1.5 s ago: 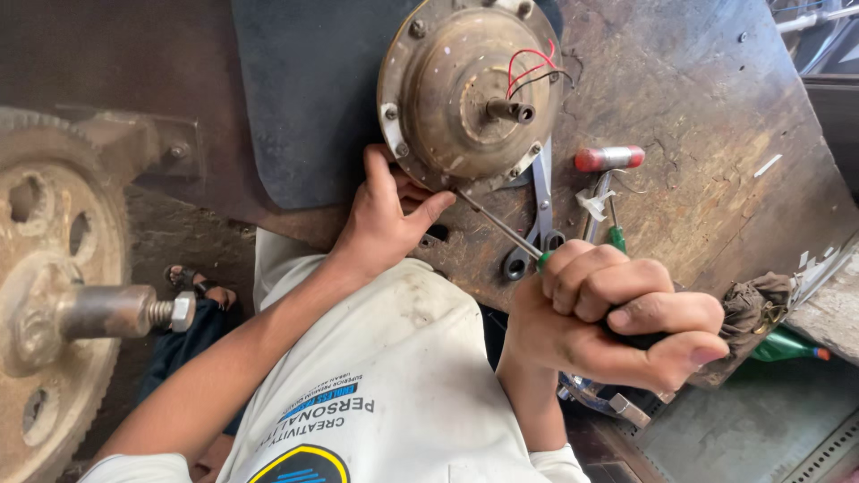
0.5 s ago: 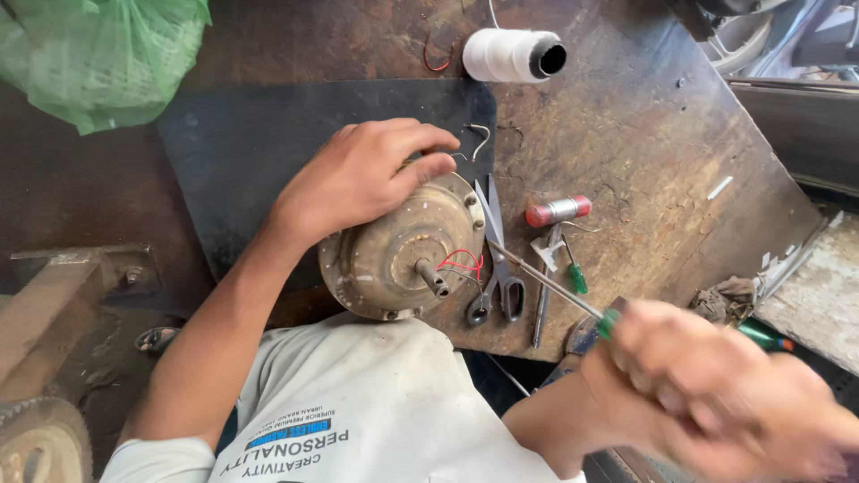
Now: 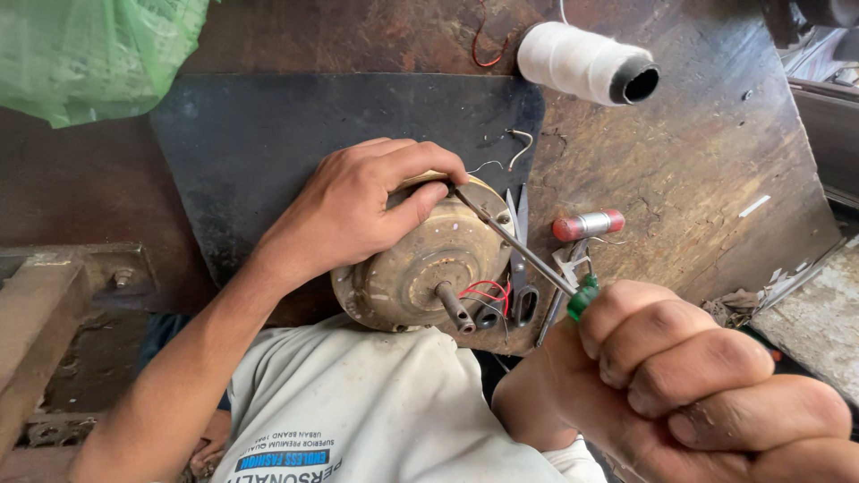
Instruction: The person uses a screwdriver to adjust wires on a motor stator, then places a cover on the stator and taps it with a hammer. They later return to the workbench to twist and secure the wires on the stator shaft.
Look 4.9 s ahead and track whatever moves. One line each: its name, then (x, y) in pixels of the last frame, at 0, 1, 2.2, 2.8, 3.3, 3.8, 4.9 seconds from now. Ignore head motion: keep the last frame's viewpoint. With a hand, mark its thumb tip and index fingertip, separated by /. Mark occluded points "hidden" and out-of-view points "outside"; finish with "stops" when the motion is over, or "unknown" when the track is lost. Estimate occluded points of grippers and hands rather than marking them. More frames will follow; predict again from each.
round fan motor housing with shaft and wires: (423, 255) (436, 264) (477, 261) (460, 293) (454, 281) (457, 276) (469, 341)
large green-handled screwdriver: (580, 301) (569, 271) (644, 256) (595, 284) (609, 286) (621, 282) (668, 473)
left hand: (437, 192)/(454, 172) (439, 183)/(444, 169) (475, 203)/(484, 194) (475, 219)/(480, 206) (474, 215)/(480, 203) (481, 215)/(485, 197) (541, 289)/(532, 256)
right hand: (775, 463)/(705, 410) (839, 434)/(714, 363) (692, 384)/(721, 376) (832, 437)/(680, 381) outside/(688, 379) outside/(780, 354) (656, 479)/(808, 455)

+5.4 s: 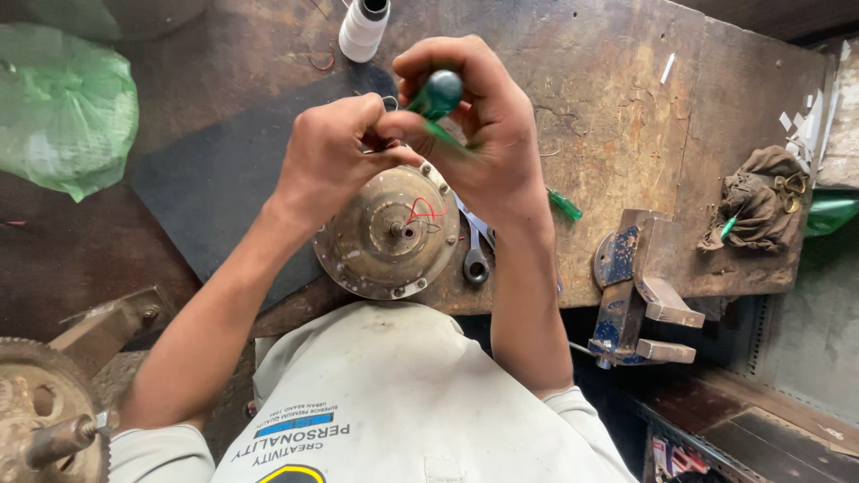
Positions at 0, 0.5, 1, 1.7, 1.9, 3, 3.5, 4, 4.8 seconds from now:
round fan motor housing with shaft and wires: (387, 225) (389, 224) (382, 221) (350, 200) (349, 196) stops
large green-handled screwdriver: (427, 107) (511, 220) (472, 191) (486, 136) (429, 113) (395, 85) (383, 86) (373, 84) (358, 80)
left hand: (410, 161)/(380, 131) (368, 168)/(367, 152) (313, 221)/(315, 200) (363, 137)/(377, 128) (358, 136)/(367, 128) (351, 142)/(361, 131) (352, 141)/(356, 128) (343, 138)/(344, 129) (342, 135)/(344, 131)
right hand: (389, 117)/(407, 49) (479, 207)/(494, 199) (439, 179)/(441, 178) (701, 124)/(585, 117) (596, 90)/(513, 85) (531, 33)/(466, 51) (497, 76)/(476, 57) (442, 24)/(413, 68) outside

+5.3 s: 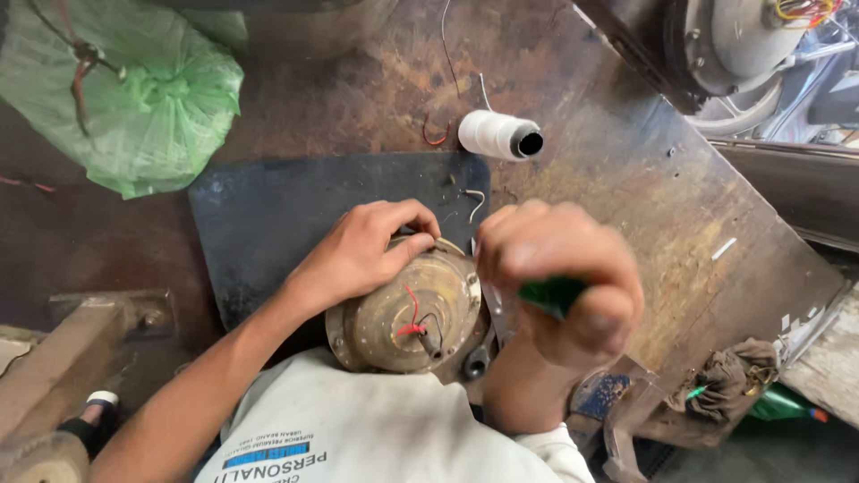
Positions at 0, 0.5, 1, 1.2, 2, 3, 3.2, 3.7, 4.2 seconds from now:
round fan motor housing with shaft and wires: (403, 306) (406, 341) (411, 358) (408, 354) (402, 345) (403, 332) (400, 323) (404, 320) (404, 313)
large green-handled screwdriver: (537, 288) (506, 341) (554, 361) (542, 343) (541, 270) (613, 412) (607, 367) (547, 317) (532, 321)
left hand: (427, 239)/(430, 228) (437, 276)/(466, 256) (472, 304)/(485, 275) (478, 302)/(466, 267) (430, 289)/(443, 281) (438, 274)/(450, 253) (446, 270)/(461, 259) (424, 262)/(439, 246) (430, 260)/(439, 245)
right hand: (681, 389)/(555, 348) (628, 385)/(522, 324) (524, 381)/(566, 298) (494, 330)/(548, 293) (519, 274)/(544, 265) outside/(681, 417) (764, 465)/(665, 379) (647, 385)/(597, 311) (626, 392)/(579, 320)

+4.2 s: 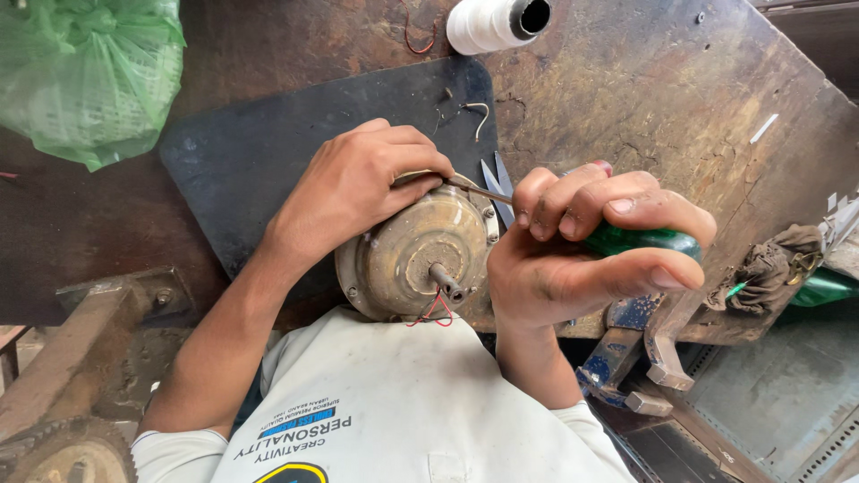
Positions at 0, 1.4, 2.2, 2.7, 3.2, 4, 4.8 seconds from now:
round fan motor housing with shaft and wires: (419, 250) (423, 240) (425, 236) (422, 257) (417, 250) (430, 305) (440, 315)
large green-handled screwdriver: (564, 225) (537, 205) (509, 137) (522, 185) (520, 141) (554, 275) (618, 228)
left hand: (437, 186)/(445, 169) (432, 189)/(446, 168) (435, 178)/(440, 162) (432, 185)/(433, 167) (424, 180)/(432, 170) (479, 216)/(479, 188) (453, 235)/(468, 214)
right hand: (688, 284)/(619, 216) (714, 320)/(648, 252) (678, 238)/(603, 207) (755, 215)/(616, 228) (776, 215)/(623, 211) (609, 297)/(533, 239) (568, 217)/(610, 197)

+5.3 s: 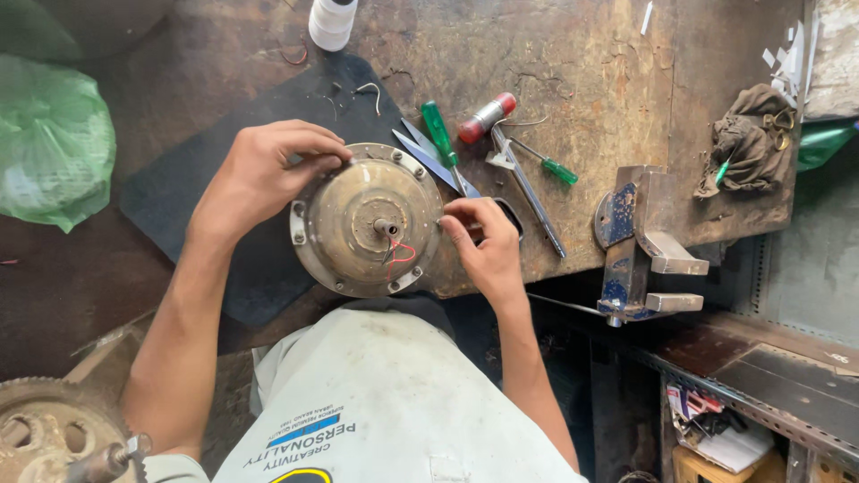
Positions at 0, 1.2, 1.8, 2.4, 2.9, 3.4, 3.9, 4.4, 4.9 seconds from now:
short dark metal screw: hidden hidden hidden (303, 187) (308, 186) (292, 163) (277, 140) stops
short dark metal screw: hidden hidden hidden (430, 194) (433, 200) (405, 165) (377, 129) stops
left hand: (337, 165)/(343, 146) (301, 190)/(305, 170) (310, 198)/(303, 170) (307, 196)/(303, 164) (304, 196)/(302, 174) (294, 173)/(275, 158) (318, 253)/(310, 233) (338, 291)/(319, 287) (313, 268)/(299, 247)
right hand: (446, 215)/(451, 208) (430, 200)/(437, 177) (434, 203)/(434, 180) (431, 202)/(428, 180) (432, 205)/(432, 184) (429, 166)/(434, 157) (433, 174)/(421, 149) (441, 248)/(442, 241) (461, 360)/(442, 342)

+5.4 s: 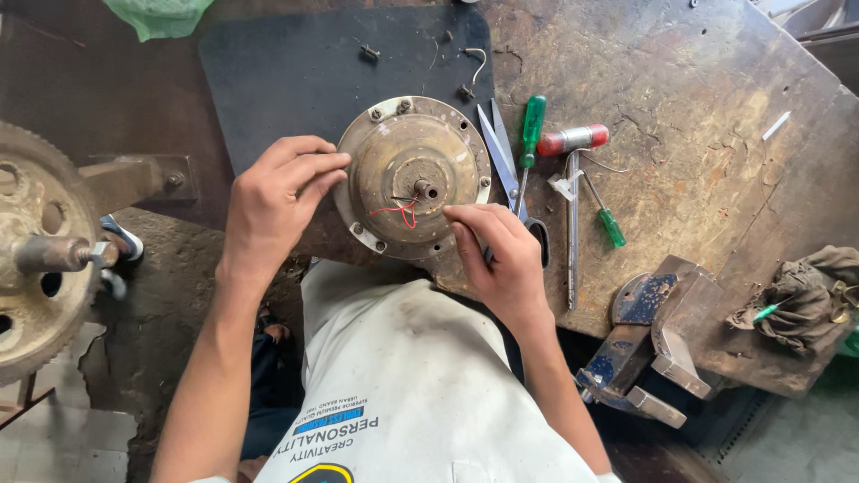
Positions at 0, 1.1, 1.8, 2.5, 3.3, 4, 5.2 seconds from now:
round fan motor housing with shaft and wires: (413, 177) (407, 168) (410, 180) (413, 175) (628, 341) (736, 317) (756, 336)
left hand: (343, 177)/(340, 153) (350, 121)/(351, 96) (352, 135)/(355, 109) (358, 148)/(355, 115) (705, 224)/(703, 211) (800, 282)/(803, 266) (818, 279)/(822, 260)
right hand: (459, 225)/(454, 210) (413, 207)/(414, 170) (528, 169)/(524, 146) (494, 158)/(486, 130) (799, 458)/(739, 418) (841, 355)/(834, 323) (809, 366)/(799, 336)

